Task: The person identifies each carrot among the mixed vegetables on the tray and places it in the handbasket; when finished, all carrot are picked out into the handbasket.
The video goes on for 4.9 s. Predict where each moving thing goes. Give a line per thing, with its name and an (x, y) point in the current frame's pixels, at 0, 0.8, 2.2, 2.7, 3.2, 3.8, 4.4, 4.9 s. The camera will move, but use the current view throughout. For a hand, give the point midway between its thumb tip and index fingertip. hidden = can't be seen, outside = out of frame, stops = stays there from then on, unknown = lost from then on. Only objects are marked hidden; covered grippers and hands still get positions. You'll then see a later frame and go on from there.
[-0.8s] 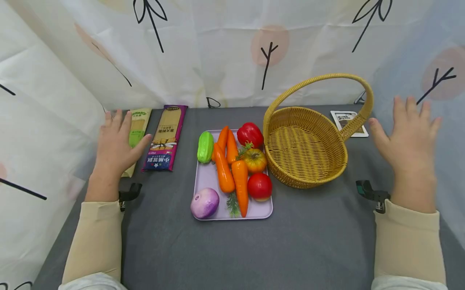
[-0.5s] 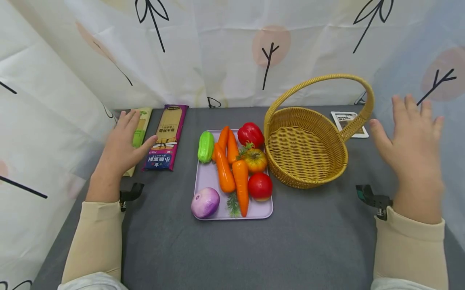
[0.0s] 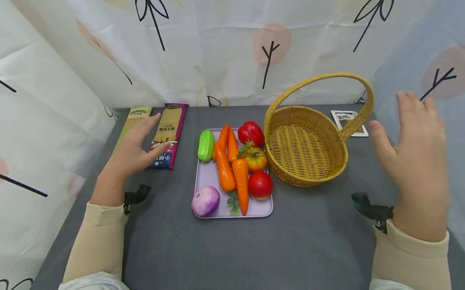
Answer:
orange carrot with green top: (242, 183) (242, 183) (242, 183) (242, 183) (241, 182) (238, 181) (236, 177) (242, 167)
left hand: (162, 130) (187, 155) (195, 177) (196, 179) stops
right hand: (392, 106) (358, 118) (253, 166) (241, 182) (239, 190) (235, 192) (237, 185) (249, 174)

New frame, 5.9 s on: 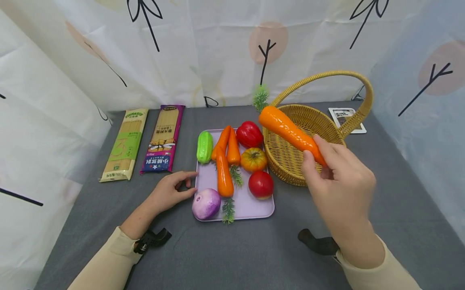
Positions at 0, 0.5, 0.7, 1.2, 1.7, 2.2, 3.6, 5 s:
orange carrot with green top: (292, 134) (335, 123) (348, 123) (348, 123) (326, 119) (302, 126) (277, 148) (276, 148)
right hand: (312, 145) (363, 136) (376, 135) (374, 133) (346, 125) (316, 131) (284, 155) (306, 131)

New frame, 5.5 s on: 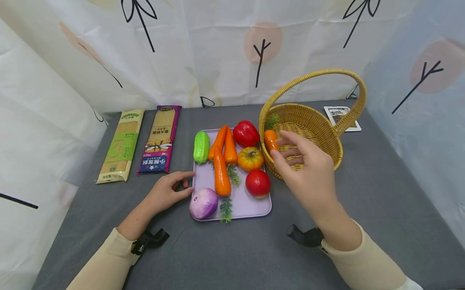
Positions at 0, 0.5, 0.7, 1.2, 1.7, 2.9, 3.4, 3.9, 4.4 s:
orange carrot with green top: (221, 174) (221, 174) (221, 174) (221, 174) (220, 174) (219, 173) (220, 169) (227, 157) (240, 148)
right hand: (276, 144) (244, 165) (235, 172) (221, 185) (221, 187) (215, 189) (215, 184) (221, 177) (241, 164)

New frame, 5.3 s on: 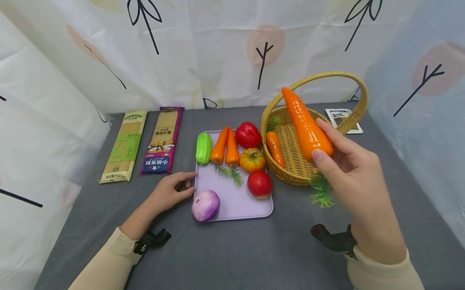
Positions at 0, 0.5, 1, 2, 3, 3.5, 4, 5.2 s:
orange carrot with green top: (307, 127) (331, 121) (332, 120) (297, 135) (286, 147) stops
right hand: (315, 136) (341, 130) (337, 126) (301, 141) (291, 154) (298, 141) (308, 124) (231, 135)

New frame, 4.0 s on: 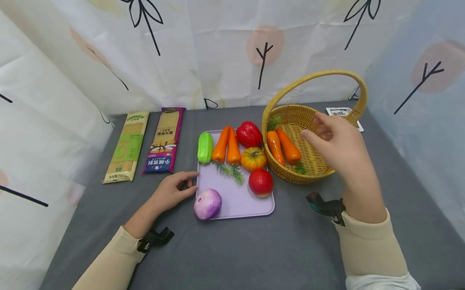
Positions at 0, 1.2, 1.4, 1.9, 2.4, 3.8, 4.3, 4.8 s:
orange carrot with green top: (222, 145) (222, 145) (222, 145) (222, 145) (221, 143) (217, 145) (227, 131) (239, 113)
right hand: (308, 123) (232, 134) (218, 139) (208, 150) (214, 153) (216, 152) (231, 130) (254, 119)

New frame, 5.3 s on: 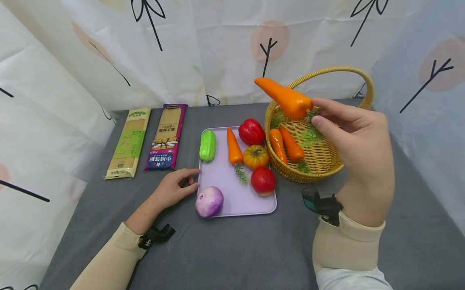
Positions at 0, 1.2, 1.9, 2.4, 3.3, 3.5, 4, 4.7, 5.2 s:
orange carrot with green top: (286, 98) (342, 110) (311, 126) (303, 134) (299, 137) stops
right hand: (314, 110) (377, 124) (327, 126) (317, 137) (315, 126) (319, 116) (314, 107) (255, 126) (230, 140)

